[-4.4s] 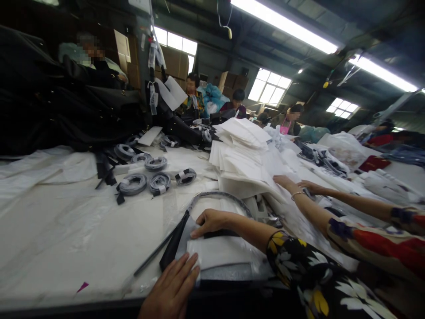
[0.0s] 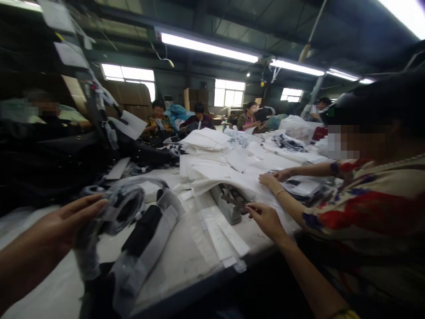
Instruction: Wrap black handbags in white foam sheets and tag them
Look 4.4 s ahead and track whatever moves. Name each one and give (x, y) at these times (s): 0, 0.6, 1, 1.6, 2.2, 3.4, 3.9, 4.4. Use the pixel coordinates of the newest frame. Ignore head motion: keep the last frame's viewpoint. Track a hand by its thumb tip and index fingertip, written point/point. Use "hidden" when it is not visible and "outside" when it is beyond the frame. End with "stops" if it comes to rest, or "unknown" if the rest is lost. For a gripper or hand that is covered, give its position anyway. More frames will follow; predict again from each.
black handbag wrapped in foam: hidden (120, 272) (112, 274) (114, 268) (113, 279) (144, 250) hidden hidden
strip of tape: hidden hidden hidden (90, 204) hidden (123, 219) hidden hidden
right hand: (247, 208)/(244, 209) (128, 224)/(123, 221) (128, 204)/(120, 217) (142, 211)/(135, 208) (121, 216)/(125, 212) (202, 195)/(200, 194) (235, 193)/(234, 198) (235, 216)/(236, 217)

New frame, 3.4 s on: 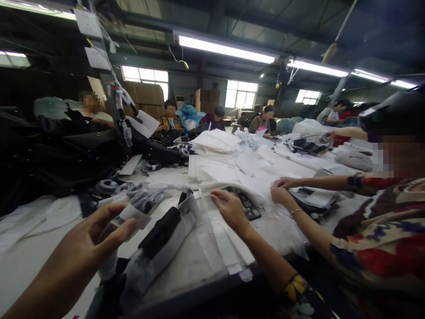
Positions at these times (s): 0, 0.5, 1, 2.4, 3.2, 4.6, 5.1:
black handbag wrapped in foam: (153, 248) hidden hidden (136, 271) hidden hidden (161, 240)
coiled strap in plastic: (143, 199) hidden hidden (157, 202) hidden hidden hidden
hang tag with string: hidden hidden hidden hidden hidden (185, 185) (156, 169)
right hand: (210, 198)/(208, 196) (243, 198)/(242, 203) (243, 222)/(244, 223) (162, 223)/(177, 195) unknown

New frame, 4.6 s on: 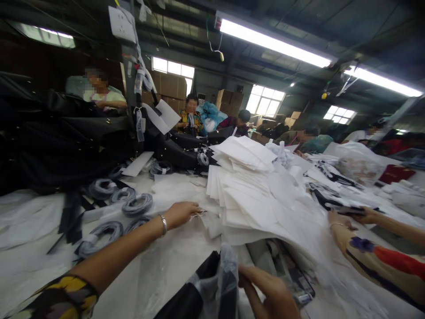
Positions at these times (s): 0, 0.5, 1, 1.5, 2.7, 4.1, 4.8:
hang tag with string: (201, 211) (167, 194) (164, 227) (155, 269) hidden hidden hidden
left hand: (199, 216)/(198, 213) (169, 198)/(167, 198) (141, 196)/(140, 182) (133, 243)/(140, 243) unknown

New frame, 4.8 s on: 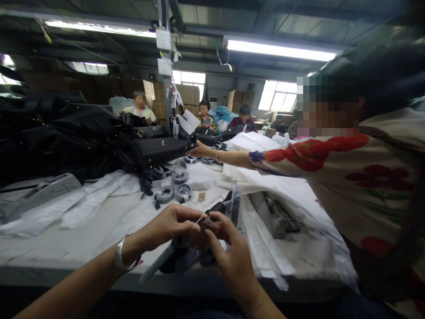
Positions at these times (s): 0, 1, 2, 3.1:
black handbag wrapped in foam: (203, 239) (215, 225) (204, 240) (191, 204)
hang tag with string: (199, 237) (203, 235) (179, 275) hidden
left hand: (203, 229)/(210, 222) (196, 239)/(211, 207) (166, 294)/(185, 284) unknown
right hand: (209, 233)/(209, 216) (201, 245)/(193, 219) (205, 229)/(193, 223) (215, 235)/(211, 226)

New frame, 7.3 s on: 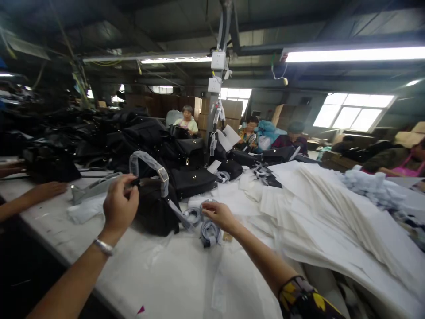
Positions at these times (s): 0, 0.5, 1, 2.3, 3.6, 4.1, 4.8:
black handbag with gold clasp: (155, 208) (143, 201) hidden outside (222, 317) (217, 315) (210, 313)
left hand: (143, 185)/(139, 173) (163, 154)/(165, 158) (246, 142)/(261, 147) outside outside unknown
right hand: (201, 212)/(199, 206) (155, 219)/(181, 192) (225, 276)/(231, 265) outside (228, 229)/(229, 226) (216, 196)/(219, 193) outside/(212, 312)

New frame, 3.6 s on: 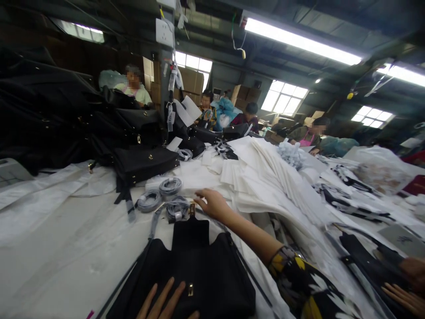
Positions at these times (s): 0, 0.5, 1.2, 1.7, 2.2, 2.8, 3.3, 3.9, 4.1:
black handbag with gold clasp: (189, 279) (185, 280) (178, 281) (185, 284) (188, 277) stops
white foam sheet: hidden hidden (173, 261) (177, 278) (188, 269) stops
right hand: (192, 203)/(193, 200) (179, 175)/(182, 171) (195, 304)/(178, 281) outside/(184, 304) outside/(188, 300) (208, 304)/(194, 289) (211, 302)/(194, 287) (207, 301)/(194, 287) (207, 305)/(194, 285)

